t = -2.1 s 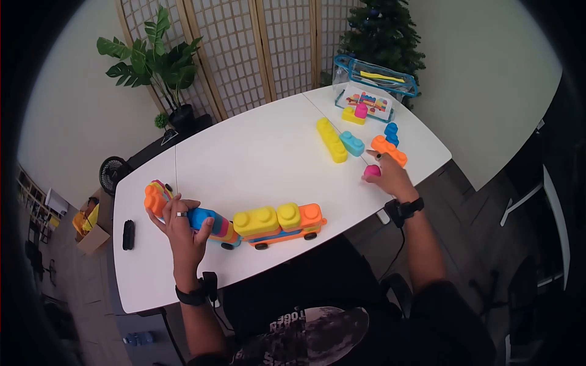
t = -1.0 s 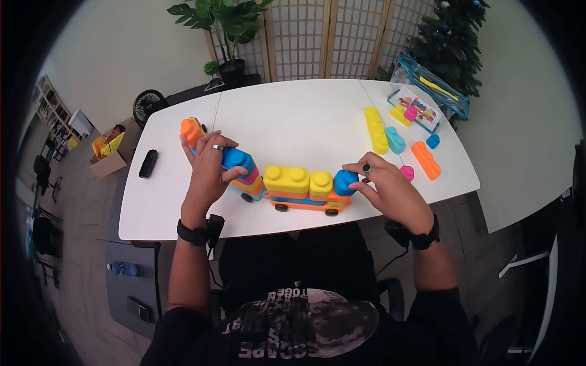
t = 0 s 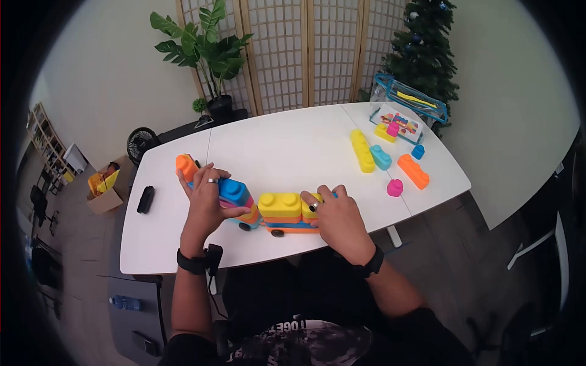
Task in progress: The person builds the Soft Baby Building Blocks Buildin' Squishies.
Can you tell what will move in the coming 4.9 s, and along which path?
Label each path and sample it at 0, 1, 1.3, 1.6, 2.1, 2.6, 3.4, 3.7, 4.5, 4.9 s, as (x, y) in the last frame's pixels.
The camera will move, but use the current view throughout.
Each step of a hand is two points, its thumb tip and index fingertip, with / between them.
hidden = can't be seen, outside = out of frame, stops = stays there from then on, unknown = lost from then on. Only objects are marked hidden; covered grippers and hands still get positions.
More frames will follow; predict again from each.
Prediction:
small blue block: (333, 196) (335, 195) (336, 196) (335, 198) (336, 202) (334, 209) (340, 207) (340, 207) (336, 207) (331, 208)
right hand: (320, 220)/(306, 195) (300, 217)/(314, 196) (300, 218)/(317, 199) (299, 216)/(318, 197) (295, 217)/(311, 178) (319, 209)/(311, 192) (395, 112)/(422, 76) (367, 174)/(369, 153) (311, 219)/(321, 189) (312, 215)/(319, 192)

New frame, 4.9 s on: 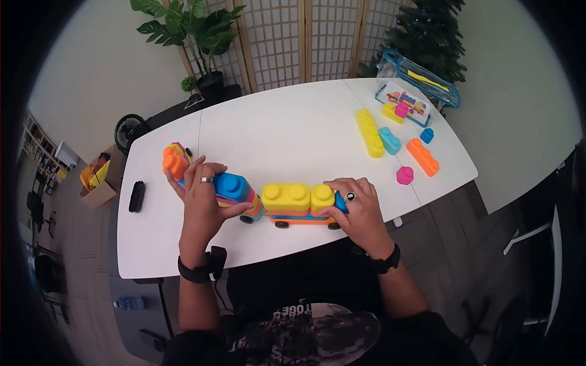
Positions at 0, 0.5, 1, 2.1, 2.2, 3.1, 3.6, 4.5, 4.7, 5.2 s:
long yellow four-stud block: (370, 133) (370, 133) (365, 128) (303, 190) (302, 191) (307, 192) stops
small pink block: (405, 176) (405, 176) (405, 176) (405, 176) (405, 176) (405, 176) (405, 176) (363, 146) (348, 134) (346, 136)
right hand: (321, 212)/(329, 185) (361, 178)/(373, 156) (362, 145)/(370, 122) (331, 211)/(312, 176) (336, 205)/(304, 171) (328, 213)/(295, 179) (493, 168)/(505, 128) (363, 155)/(362, 144) (350, 141)/(350, 132) (386, 150)/(391, 121)

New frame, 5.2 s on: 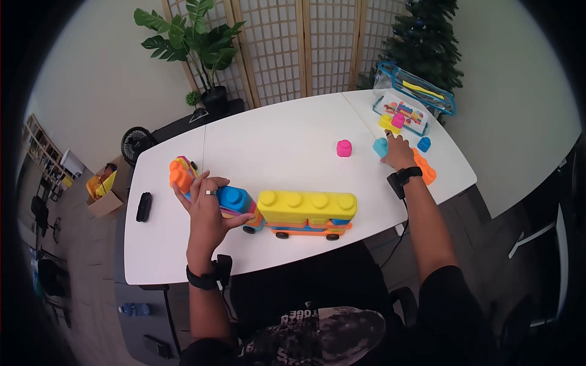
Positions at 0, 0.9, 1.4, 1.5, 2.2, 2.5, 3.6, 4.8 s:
toy block train: (254, 214) (262, 206) (261, 209) (260, 208) (265, 211) (265, 207) (260, 200) (266, 154)
light blue two-stud block: (382, 147) (311, 186) (306, 195) (310, 163) stops
small pink block: (344, 148) (344, 148) (344, 148) (344, 148) (349, 137) (354, 196) (346, 198) (334, 183)
left hand: (253, 219)/(225, 186) (250, 217)/(224, 186) (250, 217)/(225, 184) (251, 217)/(225, 183) (250, 218)/(224, 186) (252, 220)/(224, 184) (242, 220)/(229, 185) (264, 167)/(255, 133)
right hand: (384, 161)/(387, 133) (322, 203)/(297, 175) (321, 215)/(299, 182) (326, 206)/(307, 164) (359, 136)/(354, 123) (371, 195)/(363, 186) (339, 219)/(342, 185) (331, 211)/(333, 171)

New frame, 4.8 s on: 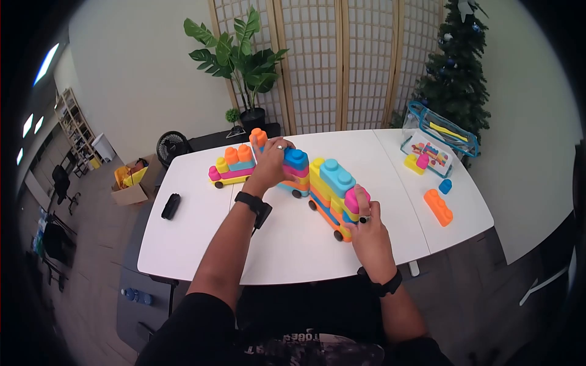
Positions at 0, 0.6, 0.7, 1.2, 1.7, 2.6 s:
left hand: (295, 182)/(292, 150) (281, 239)/(279, 198) (260, 261)/(253, 234) (167, 226)/(154, 219) (211, 264)/(194, 240) (222, 265)/(207, 248)
right hand: (352, 225)/(357, 186) (345, 235)/(360, 190) (351, 237)/(381, 190) (376, 245)/(385, 213) (371, 244)/(385, 221) (406, 205)/(411, 191)

